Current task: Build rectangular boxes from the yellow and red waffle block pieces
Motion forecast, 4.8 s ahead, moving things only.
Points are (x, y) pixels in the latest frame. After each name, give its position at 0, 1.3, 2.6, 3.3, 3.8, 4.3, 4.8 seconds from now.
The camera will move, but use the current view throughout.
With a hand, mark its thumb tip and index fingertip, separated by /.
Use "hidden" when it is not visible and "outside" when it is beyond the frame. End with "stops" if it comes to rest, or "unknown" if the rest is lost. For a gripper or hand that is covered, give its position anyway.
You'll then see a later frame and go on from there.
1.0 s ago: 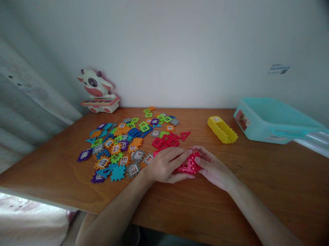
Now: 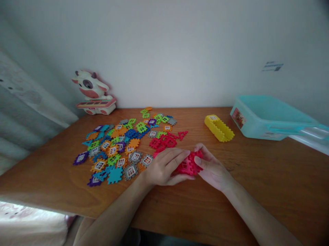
red waffle block box: (187, 165) (188, 167) (188, 163) (183, 156) (178, 171) (180, 176) (184, 170)
left hand: (192, 180)/(192, 152) (191, 184)/(193, 158) (192, 178)/(192, 151) (187, 169)/(185, 142) (173, 138)/(179, 135) (182, 145)/(183, 147) (180, 145)/(182, 146)
right hand: (196, 158)/(197, 153) (195, 161)/(196, 157) (193, 158)/(191, 149) (197, 155)/(187, 141) (197, 155)/(193, 140) (191, 154)/(187, 146) (195, 151)/(193, 146)

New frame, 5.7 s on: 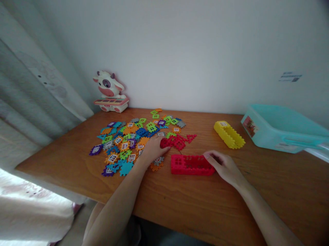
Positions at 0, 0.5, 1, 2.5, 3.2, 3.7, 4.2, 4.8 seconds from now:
red square waffle piece: (164, 143) (163, 141) (165, 138) (198, 155) (218, 143) (218, 144) (223, 153) (219, 150)
red square waffle piece: hidden hidden hidden (169, 144) (169, 144) (165, 142) (165, 137) (168, 142)
left hand: (170, 146)/(166, 139) (162, 139)/(164, 140) (168, 137)/(167, 139) (194, 156)/(193, 155) (174, 150)/(168, 140) (166, 146)/(166, 136) (168, 137)/(168, 135) (170, 141)/(171, 136)
right hand: (204, 155)/(202, 158) (215, 145)/(207, 155) (211, 148)/(206, 154) (205, 161)/(200, 158) (220, 143)/(220, 145) (218, 144)/(220, 147) (218, 148)/(223, 151) (212, 147)/(217, 148)

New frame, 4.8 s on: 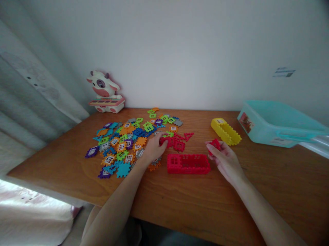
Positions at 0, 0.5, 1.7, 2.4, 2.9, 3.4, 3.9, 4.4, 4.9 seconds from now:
red triangular waffle piece: (188, 137) (188, 137) (188, 137) (187, 136) (193, 143) (196, 144) (186, 150) (185, 150) (187, 145)
red square waffle piece: (214, 148) (215, 146) (218, 148) (191, 134) (203, 141) (210, 141) (200, 148) (199, 147) (204, 142)
left hand: (167, 140)/(168, 135) (166, 143)/(165, 142) (182, 176)/(185, 157) (183, 178)/(187, 158) (184, 178)/(186, 158) (183, 177)/(186, 157) (181, 151)/(184, 151) (182, 153)/(184, 151) (182, 149)/(181, 146)
right hand: (208, 145)/(213, 145) (214, 141)/(215, 143) (207, 142)/(208, 144) (186, 138)/(188, 136) (195, 145)/(198, 144) (197, 144)/(198, 142) (188, 151)/(188, 148) (188, 150)/(186, 146) (194, 138)/(191, 144)

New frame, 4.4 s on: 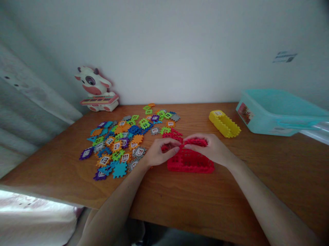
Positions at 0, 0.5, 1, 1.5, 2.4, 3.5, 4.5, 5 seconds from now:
red triangular waffle piece: (182, 146) (184, 141) (186, 144) (186, 150) (185, 150) (187, 148) (182, 145) (174, 141)
red square waffle piece: (197, 142) (202, 136) (206, 134) (205, 141) (203, 146) (208, 140) (199, 141) (203, 138)
left hand: (180, 149)/(181, 146) (179, 145)/(179, 142) (180, 148)/(184, 141) (180, 144)/(183, 144) (182, 149)/(183, 152) (182, 145)/(185, 142) (180, 140)/(180, 139) (176, 137)/(172, 126)
right hand: (186, 146)/(183, 142) (191, 133)/(189, 139) (191, 137)/(192, 134) (192, 146)/(193, 143) (194, 147)/(191, 147) (192, 144)/(193, 141) (186, 142)/(185, 141) (193, 133)/(193, 135)

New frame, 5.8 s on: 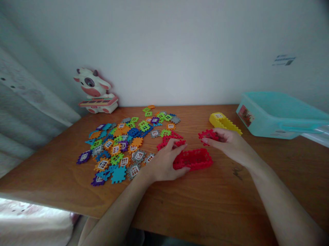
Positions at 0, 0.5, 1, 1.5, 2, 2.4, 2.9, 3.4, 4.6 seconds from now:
red waffle block box: (192, 160) (187, 169) (187, 169) (187, 169) (187, 169) (187, 169) (187, 169) (189, 175) (191, 176)
red triangular waffle piece: (179, 143) (164, 139) (171, 161) (171, 163) (172, 167) stops
red square waffle piece: (208, 137) (207, 135) (205, 138) (195, 140) (188, 144) (188, 143) (195, 138) (200, 136) (194, 139)
left hand: (189, 171)/(189, 145) (170, 140)/(166, 128) (178, 161)/(178, 154) (185, 150)/(185, 145) (185, 148)/(184, 138) (183, 146)/(182, 138) (184, 146)/(183, 142) (190, 160)/(188, 153) (182, 144)/(185, 140)
right hand: (202, 139)/(201, 137) (204, 132)/(207, 132) (201, 135)/(203, 135) (196, 140)/(198, 138) (196, 147)/(192, 145) (195, 141)/(192, 134) (196, 141)/(193, 128) (201, 138)/(201, 131) (194, 142)/(195, 144)

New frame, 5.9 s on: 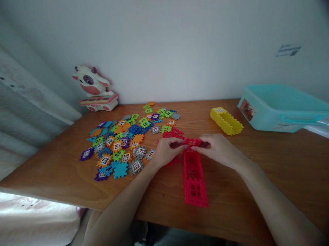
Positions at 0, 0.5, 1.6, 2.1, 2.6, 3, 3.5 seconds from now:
red waffle block box: (194, 176) (194, 176) (191, 163) (191, 160) stops
red square waffle piece: (193, 143) (194, 145) (201, 140) (203, 138) (201, 137) stops
red square waffle piece: hidden hidden (169, 141) (166, 143) (164, 144) (171, 158) (170, 151)
left hand: (188, 146)/(188, 145) (187, 148)/(189, 152) (173, 142)/(174, 137) (183, 153)/(182, 146) (172, 149)/(168, 139) (176, 168)/(178, 155) (169, 153)/(177, 150)
right hand: (191, 147)/(200, 151) (193, 148)/(199, 152) (193, 142)/(202, 148) (196, 140)/(201, 146) (196, 136)/(198, 138) (215, 121)/(202, 131) (211, 121)/(202, 132)

